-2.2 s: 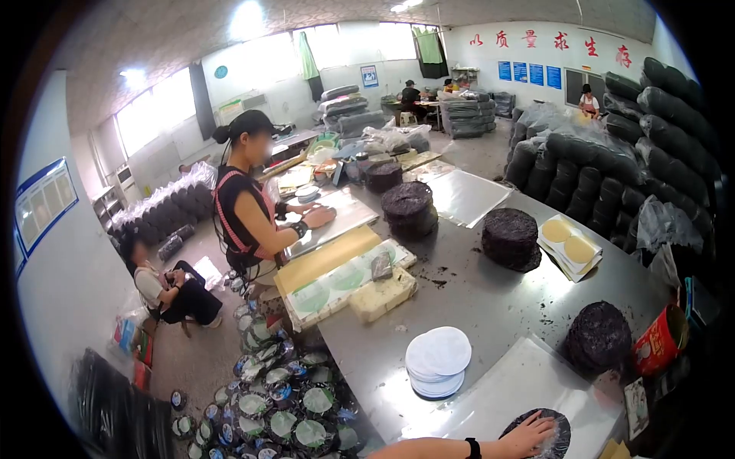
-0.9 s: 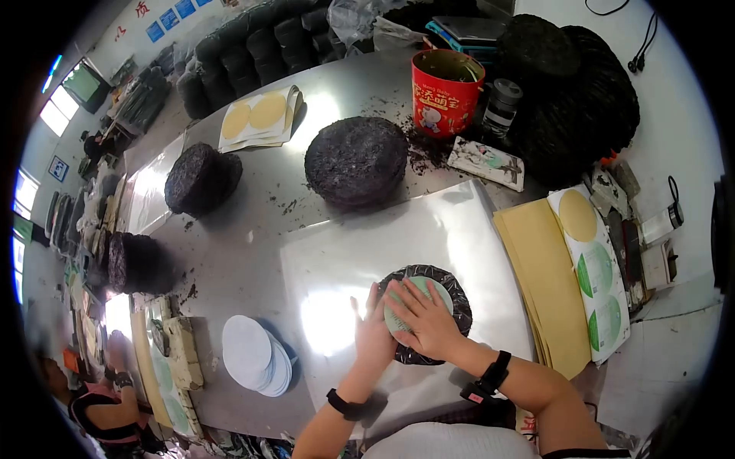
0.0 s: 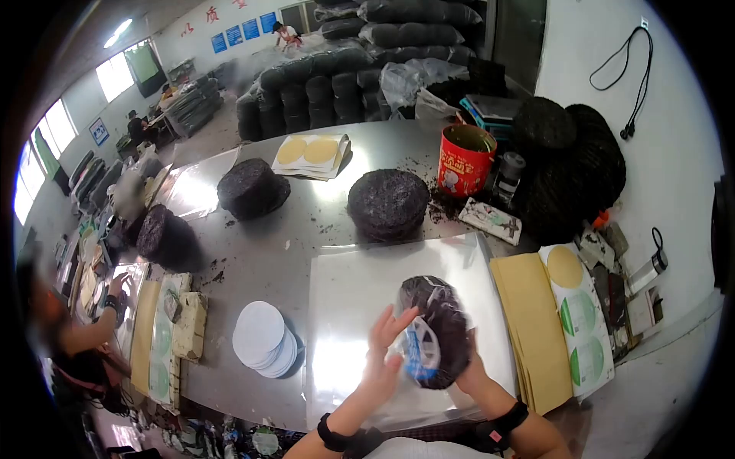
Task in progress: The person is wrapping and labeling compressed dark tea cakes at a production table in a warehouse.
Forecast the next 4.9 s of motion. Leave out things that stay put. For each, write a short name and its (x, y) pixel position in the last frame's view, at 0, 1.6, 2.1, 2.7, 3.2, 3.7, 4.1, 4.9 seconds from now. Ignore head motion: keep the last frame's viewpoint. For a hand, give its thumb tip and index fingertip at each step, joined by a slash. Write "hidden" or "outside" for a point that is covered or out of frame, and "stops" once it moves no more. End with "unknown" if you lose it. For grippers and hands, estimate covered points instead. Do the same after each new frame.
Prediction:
plastic-wrapped dark tea cake: (434, 333) hidden hidden (413, 264) outside outside hidden hidden

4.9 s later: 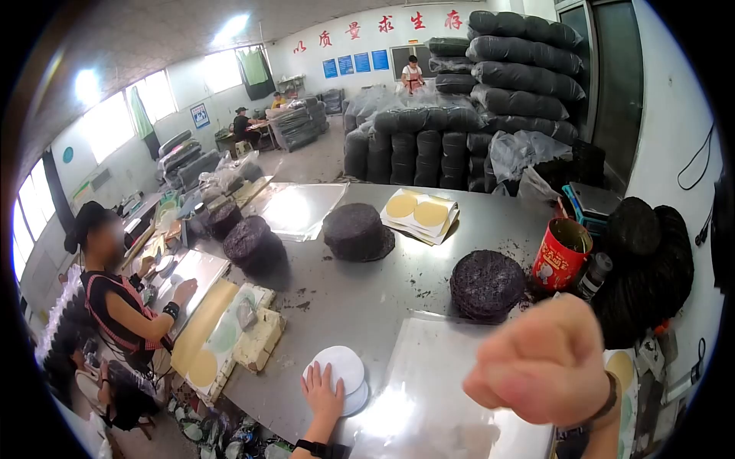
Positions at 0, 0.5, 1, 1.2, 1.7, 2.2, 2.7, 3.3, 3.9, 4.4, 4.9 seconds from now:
round dark tea cake: (488, 280) (488, 280) (488, 280) (488, 280) (488, 280) (488, 280) (488, 280) (488, 280) (488, 282) (490, 284) (537, 278)
round white and blue label: hidden hidden hidden hidden hidden (337, 381) (340, 381) (334, 384) (336, 381) (337, 383) (481, 402)
right hand: (481, 397)/(571, 366) (481, 424)/(520, 406) (464, 422)/(401, 362) (552, 413)/(493, 371) (355, 355)/(357, 333) (345, 368)/(351, 360) (365, 312)/(382, 329) (458, 305)/(476, 272) (473, 316)/(486, 294) (500, 288)/(495, 291) (554, 311)/(552, 296)

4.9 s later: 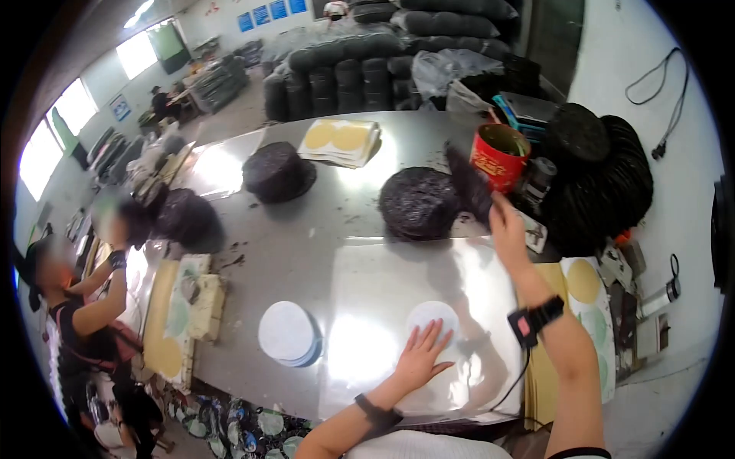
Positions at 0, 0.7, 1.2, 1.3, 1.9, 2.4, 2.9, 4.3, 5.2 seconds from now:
round dark tea cake: (469, 184) (433, 326) stops
left hand: (441, 354)/(442, 325) (438, 360)/(443, 333) (429, 363)/(437, 337) (429, 363)/(437, 337) (428, 350)/(422, 344) (432, 384)/(425, 357) (443, 369)/(426, 346) (438, 335)/(424, 308) (437, 333)/(424, 303)
right hand: (491, 217)/(487, 201) (489, 406)/(492, 397) (488, 412)/(490, 406) (489, 413)/(492, 408) (446, 341)/(448, 331) (430, 355)/(447, 327) (431, 349)/(435, 342) (428, 327)/(437, 316) (434, 315)/(426, 300)

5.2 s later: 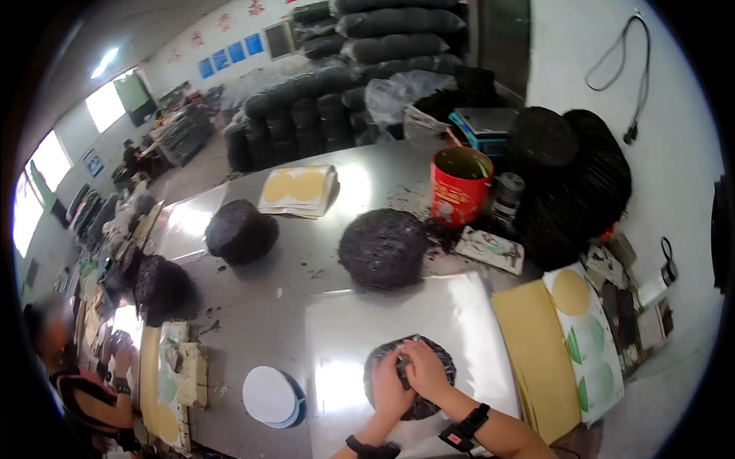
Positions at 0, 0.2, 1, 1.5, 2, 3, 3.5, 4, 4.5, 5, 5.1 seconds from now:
round dark tea cake: (410, 376) (412, 377) (413, 377) (410, 376) (411, 374) (425, 410) hidden hidden hidden hidden hidden
round dark tea cake: (382, 244) (382, 244) (382, 244) (382, 244) (382, 244) (382, 244) (382, 244) (381, 241) (401, 220) (419, 325) (411, 366)
round white and blue label: (269, 394) (269, 394) (269, 394) (269, 394) (269, 394) (269, 394) (267, 395) (260, 389) (257, 394) (412, 371) hidden
clear plastic wrapping sheet: (410, 376) (413, 373) (413, 377) (410, 376) (411, 374) (425, 410) hidden hidden hidden hidden hidden
round green sticker: (587, 339) (587, 339) (645, 319) (416, 371) (409, 367) hidden hidden hidden hidden hidden hidden
left hand: (418, 380)/(398, 353) (417, 379)/(406, 359) (416, 379)/(406, 361) (415, 376)/(407, 357) (396, 389)/(392, 362) (406, 416)/(405, 390) (280, 410)/(272, 396) (274, 407)/(270, 402) (244, 395)/(247, 394) (391, 393)/(381, 374) (382, 389)/(368, 367)
right hand: (411, 364)/(400, 351) (424, 359)/(425, 349) (656, 322)/(651, 324) (416, 401)/(423, 367) (387, 387)/(383, 357) (448, 390)/(446, 376) (368, 311)/(369, 283) (381, 273)/(381, 259) (421, 232)/(420, 229) (451, 360)/(440, 344) (439, 396)/(428, 385)

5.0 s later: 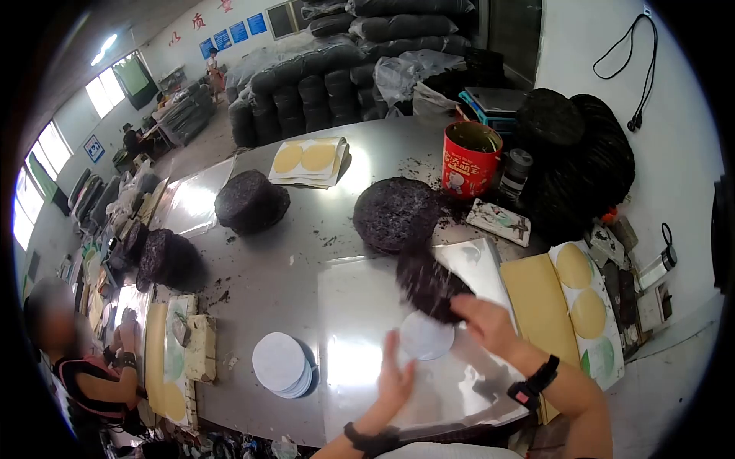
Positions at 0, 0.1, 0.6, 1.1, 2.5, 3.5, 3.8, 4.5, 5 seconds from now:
round dark tea cake: (434, 287) (425, 330) (427, 337) (427, 338) (429, 335) (426, 332) (428, 335) stops
clear plastic wrapping sheet: (419, 339) (419, 339) (414, 338) (409, 330) (434, 316) (426, 309) (423, 320) (431, 320) (426, 325)
left hand: (406, 357)/(395, 338) (397, 353)/(384, 330) (438, 369)/(429, 344) (421, 347)/(416, 347) (421, 379)/(396, 344) (420, 379)/(404, 343) (419, 378)/(404, 345) (426, 366)/(414, 335) (438, 363)/(412, 328)
right hand: (466, 321)/(456, 305) (452, 360)/(443, 348) (501, 407)/(504, 402) (427, 341)/(432, 319) (434, 360)/(437, 336) (436, 364)/(432, 342) (436, 364)/(432, 341) (436, 370)/(434, 344) (436, 350)/(440, 337)

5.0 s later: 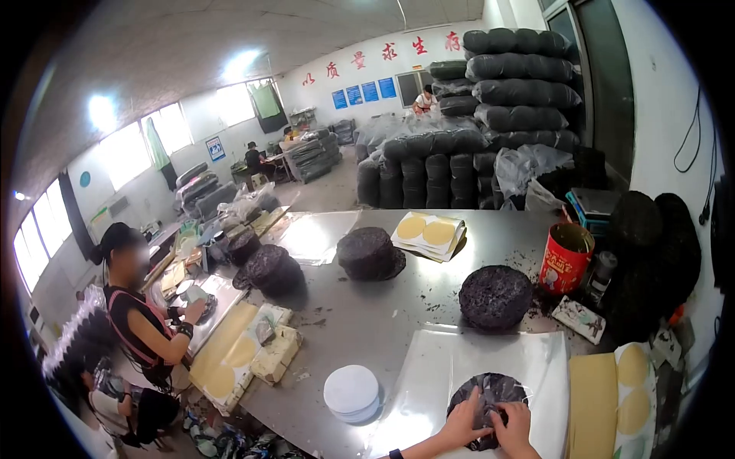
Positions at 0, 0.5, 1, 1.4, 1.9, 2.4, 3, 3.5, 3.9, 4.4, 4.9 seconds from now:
round green sticker: outside outside outside outside outside outside outside (632, 454) hidden (503, 407) (495, 410)
left hand: (491, 428)/(481, 393) (492, 427)/(487, 397) (492, 422)/(489, 391) (490, 424)/(494, 388) (499, 418)/(495, 389) (498, 419)/(499, 388) (501, 417)/(500, 403) (499, 415)/(499, 402) (498, 416)/(500, 402) (499, 414)/(503, 396) (474, 416)/(487, 390)
right hand: (494, 416)/(502, 406) (492, 405)/(498, 396) (491, 408)/(499, 398) (502, 399)/(515, 384) (516, 391)/(515, 384) (506, 402)/(503, 394) (508, 417)/(508, 414) outside unknown

